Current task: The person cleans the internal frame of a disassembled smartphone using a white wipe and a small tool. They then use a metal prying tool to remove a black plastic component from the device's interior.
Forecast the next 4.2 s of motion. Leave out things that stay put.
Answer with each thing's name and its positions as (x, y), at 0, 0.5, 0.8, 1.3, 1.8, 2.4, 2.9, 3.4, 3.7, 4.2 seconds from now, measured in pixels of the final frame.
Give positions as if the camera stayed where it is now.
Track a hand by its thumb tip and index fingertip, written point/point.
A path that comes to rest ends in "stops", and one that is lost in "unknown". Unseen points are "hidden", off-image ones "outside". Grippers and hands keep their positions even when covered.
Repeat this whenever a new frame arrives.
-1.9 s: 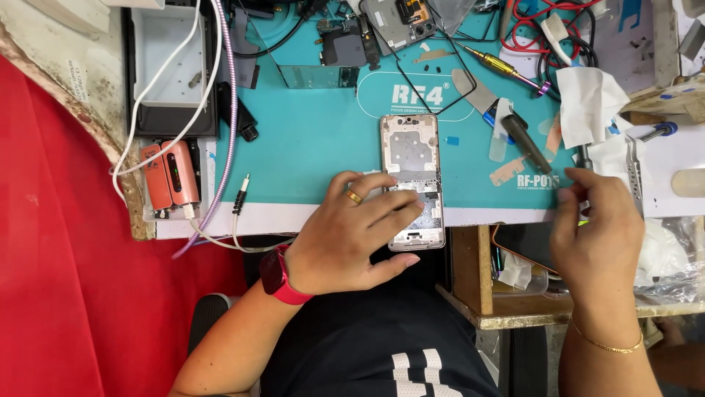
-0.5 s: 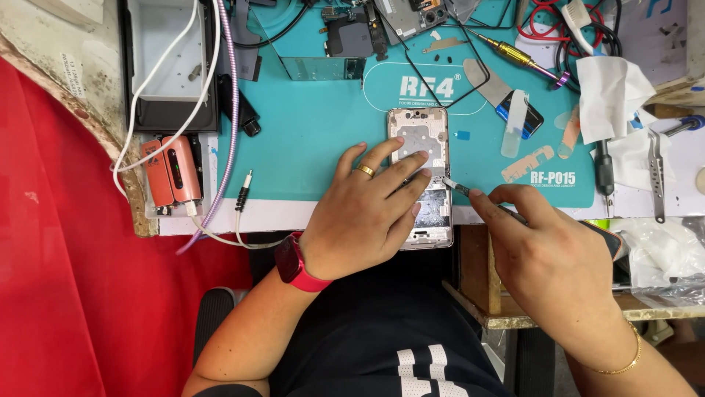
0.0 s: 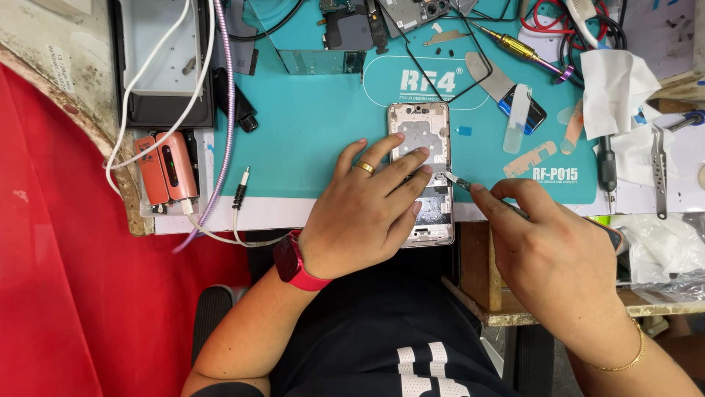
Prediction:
metal prying knife with dark handle: (511, 207) (506, 203) (503, 201) (499, 199) (487, 196) (484, 194) (481, 191) (484, 191) (508, 186) (493, 175)
left hand: (417, 201)/(430, 174) (419, 203)/(428, 184) (421, 205)/(429, 185) (421, 209)/(428, 183) (421, 213)/(426, 185) (420, 215)/(425, 185) (419, 216)/(424, 186) (420, 217)/(424, 185) (418, 217)/(422, 187) (418, 219)/(420, 197)
right hand: (513, 213)/(479, 187) (497, 203)/(469, 182) (492, 205)/(467, 178) (489, 197)/(462, 178) (483, 195)/(454, 179) (480, 197)/(453, 180) (479, 195)/(452, 178) (483, 195)/(460, 179) (529, 194)/(506, 178) (472, 182)/(465, 163)

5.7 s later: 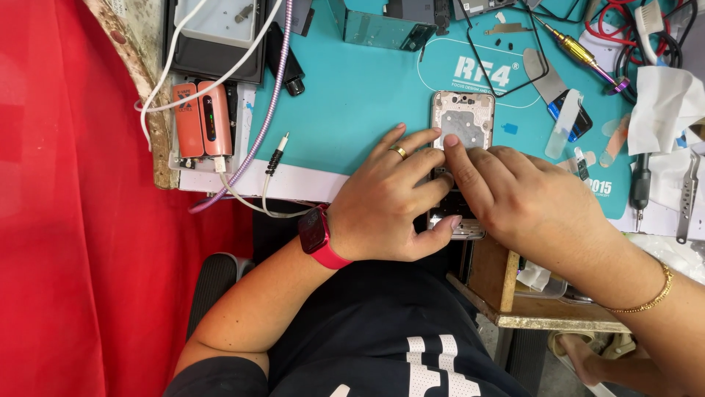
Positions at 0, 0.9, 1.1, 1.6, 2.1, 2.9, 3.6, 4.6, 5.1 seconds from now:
metal prying knife with dark handle: (583, 171) (583, 171) (583, 171) (583, 171) (583, 171) (574, 204) (550, 189) (540, 185) (538, 186)
left hand: (454, 218)/(435, 197) (455, 218)/(447, 196) (454, 218)/(442, 197) (457, 218)/(445, 196) (458, 202)/(451, 192) (452, 175)/(456, 163) (450, 173)/(458, 160) (449, 170)/(460, 155) (444, 152)/(454, 156)
right hand: (488, 165)/(452, 140) (498, 172)/(472, 154) (490, 170)/(472, 161) (506, 176)/(481, 158) (600, 217)/(625, 205) (550, 223)/(546, 200) (533, 209)/(530, 186) (536, 207)/(529, 184) (540, 207)/(529, 184)

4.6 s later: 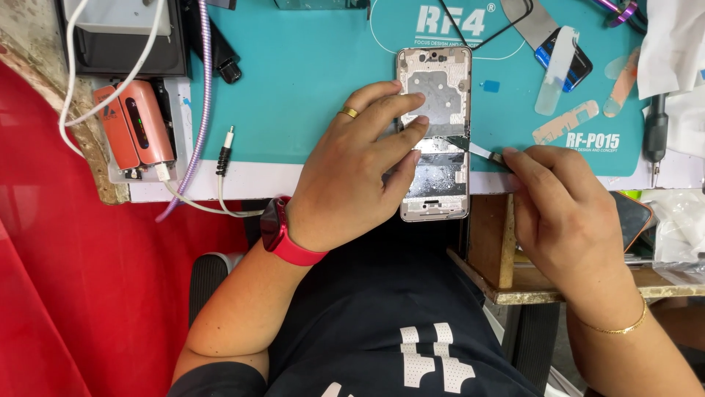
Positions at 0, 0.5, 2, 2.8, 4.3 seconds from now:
metal prying knife with dark handle: (503, 160) (504, 160) (592, 132) (603, 140) (603, 140)
left hand: (413, 146)/(425, 127) (407, 126)/(419, 129) (431, 119)/(426, 127) (423, 155)/(421, 123) (429, 169)/(417, 102)
right hand: (522, 175)/(512, 150) (526, 175)/(512, 150) (611, 141)/(607, 122) (454, 124)/(437, 109) (444, 108)/(434, 58)

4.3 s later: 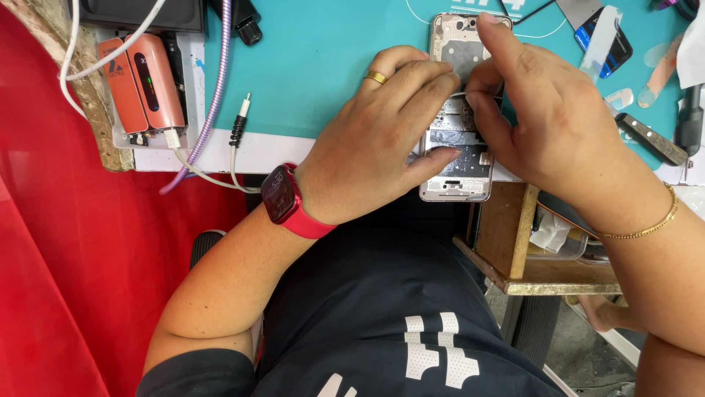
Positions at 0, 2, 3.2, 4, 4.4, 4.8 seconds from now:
black precision screwdriver: (690, 126) outside (585, 87) (569, 90) (540, 84) (569, 64)
left hand: (458, 152)/(456, 78) (460, 152)/(465, 96) (457, 153)/(459, 93) (455, 151)/(459, 91) (456, 154)/(458, 92) (458, 153)/(454, 88)
right hand: (480, 88)/(482, 29) outside (539, 98)/(592, 82) (532, 105)/(587, 90) (505, 105)/(541, 84) (514, 74)/(583, 52)

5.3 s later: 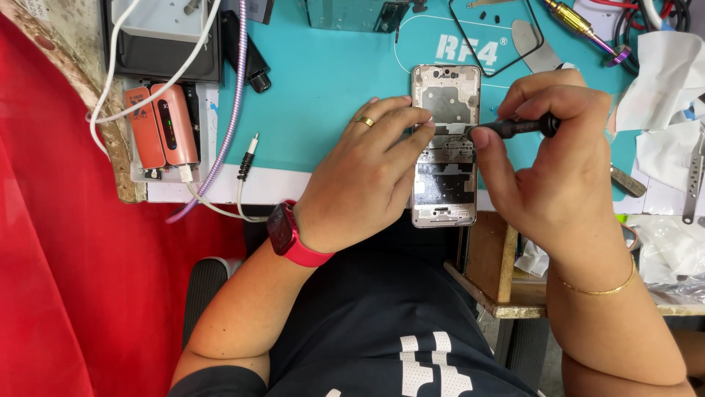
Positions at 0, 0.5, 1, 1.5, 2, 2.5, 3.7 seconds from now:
black precision screwdriver: (511, 129) (510, 133) (513, 133) (490, 134) (467, 140) (461, 140) (467, 138)
left hand: (411, 152)/(433, 129) (411, 156)/(432, 134) (417, 153)/(428, 138) stops
right hand: (484, 128)/(534, 116) (482, 139)/(532, 124) (495, 141)/(540, 128) (470, 141)/(512, 123) (448, 146)/(483, 137) (429, 156)/(481, 133) (473, 153)/(487, 134)

